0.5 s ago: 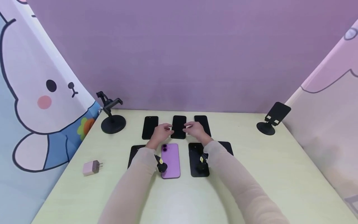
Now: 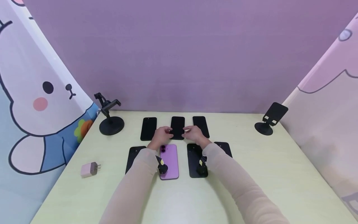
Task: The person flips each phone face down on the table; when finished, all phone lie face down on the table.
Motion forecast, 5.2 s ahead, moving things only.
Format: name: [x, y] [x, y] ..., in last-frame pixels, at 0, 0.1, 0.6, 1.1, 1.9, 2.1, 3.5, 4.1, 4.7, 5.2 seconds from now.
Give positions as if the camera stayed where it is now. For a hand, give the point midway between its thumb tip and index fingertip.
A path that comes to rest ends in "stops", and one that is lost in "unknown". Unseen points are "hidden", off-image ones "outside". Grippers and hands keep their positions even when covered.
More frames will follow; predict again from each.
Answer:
left hand: [172, 132] [171, 133] [171, 133] [171, 133] [177, 127] [177, 125] [173, 126] [170, 130] [170, 132] [186, 129]
right hand: [181, 132] [181, 132] [180, 132] [179, 130] [180, 124] [180, 124] [176, 128] [176, 132] [177, 132] [198, 127]

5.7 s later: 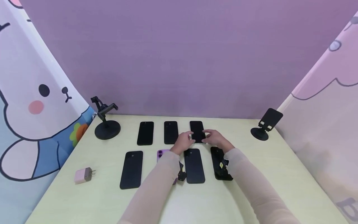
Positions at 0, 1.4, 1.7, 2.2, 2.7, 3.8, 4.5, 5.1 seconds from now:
left hand: [193, 137] [194, 137] [194, 137] [198, 134] [199, 130] [197, 129] [193, 134] [191, 135]

